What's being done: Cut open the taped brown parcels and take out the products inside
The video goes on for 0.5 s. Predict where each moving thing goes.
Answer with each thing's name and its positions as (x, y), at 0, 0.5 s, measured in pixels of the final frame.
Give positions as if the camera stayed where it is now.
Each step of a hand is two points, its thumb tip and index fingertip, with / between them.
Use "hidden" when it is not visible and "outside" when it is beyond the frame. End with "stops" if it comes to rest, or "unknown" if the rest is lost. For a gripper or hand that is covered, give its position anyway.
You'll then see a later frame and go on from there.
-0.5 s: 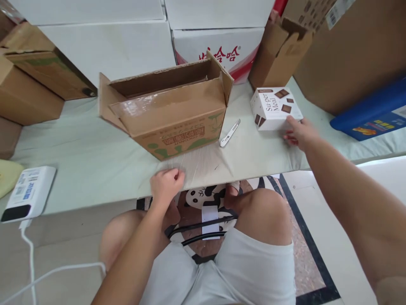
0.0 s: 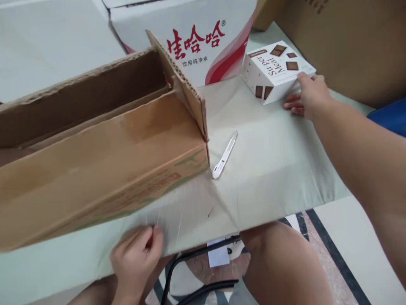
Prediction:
white Super Meal box: (278, 71) (260, 37)
right hand: (297, 76)/(300, 82) (271, 78)/(275, 75)

